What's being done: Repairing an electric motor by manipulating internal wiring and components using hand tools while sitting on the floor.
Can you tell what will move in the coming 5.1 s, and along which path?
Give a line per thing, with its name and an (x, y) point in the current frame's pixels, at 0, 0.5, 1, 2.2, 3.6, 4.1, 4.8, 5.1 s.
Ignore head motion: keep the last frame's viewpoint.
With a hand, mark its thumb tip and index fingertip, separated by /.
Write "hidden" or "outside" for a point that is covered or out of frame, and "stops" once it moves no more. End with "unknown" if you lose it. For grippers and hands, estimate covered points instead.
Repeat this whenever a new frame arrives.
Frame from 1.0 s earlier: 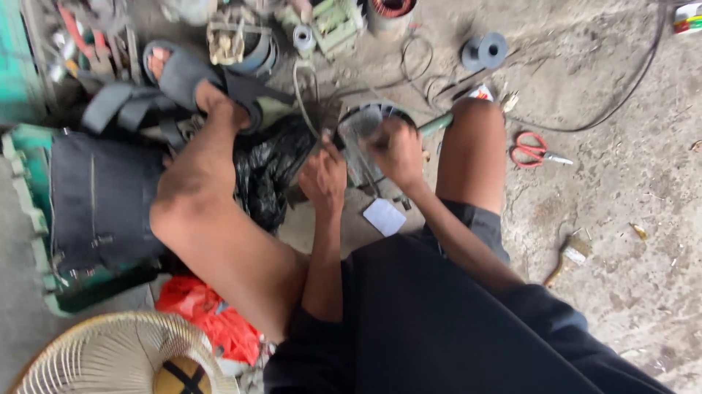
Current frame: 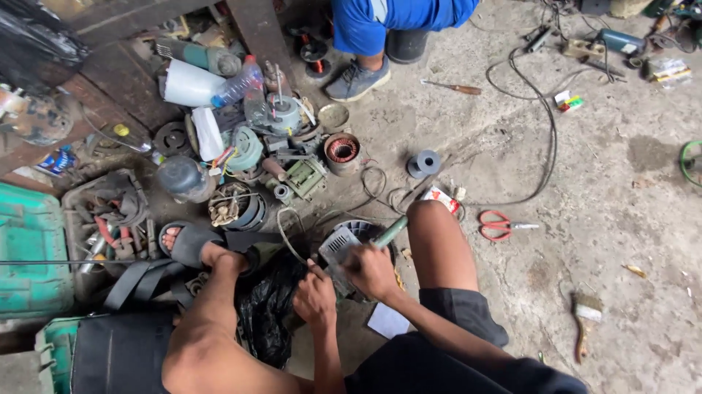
gray electric drill with green handle: (346, 263) (349, 259) (345, 258) (355, 265) (344, 255) (344, 247) (343, 264) (342, 265)
small piece of sandpaper: (347, 260) (341, 251) (343, 255) (335, 240) hidden hidden hidden hidden
right hand: (343, 272)/(352, 269) (337, 262)/(347, 258) (340, 264)/(350, 259) (333, 249)/(341, 244) (399, 192)/(398, 195) (401, 189)/(409, 188) (368, 245)/(375, 230) (366, 235)/(366, 223)

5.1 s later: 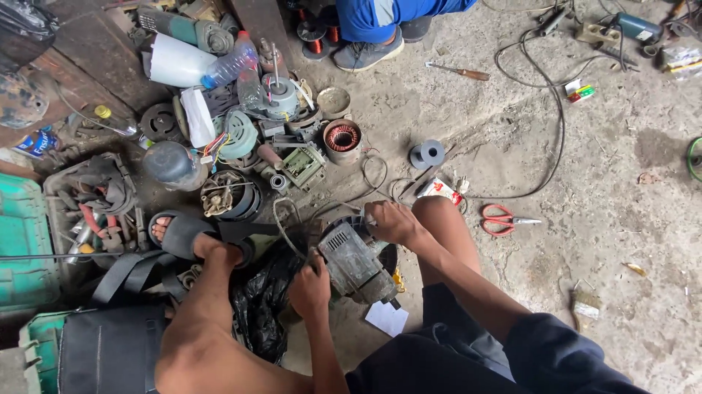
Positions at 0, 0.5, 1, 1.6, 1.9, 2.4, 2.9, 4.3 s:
gray electric drill with green handle: (353, 262) (357, 265) (363, 275) (363, 275) (363, 275) (363, 275) (363, 275) (314, 264)
small piece of sandpaper: hidden (365, 248) (353, 244) (351, 241) (354, 234) (360, 227) (372, 226) (338, 250)
left hand: (312, 254)/(318, 280) (313, 252)/(319, 278) (346, 242)/(339, 253) (349, 244)/(348, 245) (347, 241)/(344, 236) (355, 236)/(352, 230) (315, 251)/(308, 256) (317, 256)/(312, 289)
right hand: (369, 225)/(369, 212) (362, 253)/(358, 242) (358, 249)/(358, 243) (357, 246)/(359, 233) (364, 241)/(364, 229) (361, 239)/(361, 218) (368, 235)/(371, 224) (331, 261)/(344, 255)

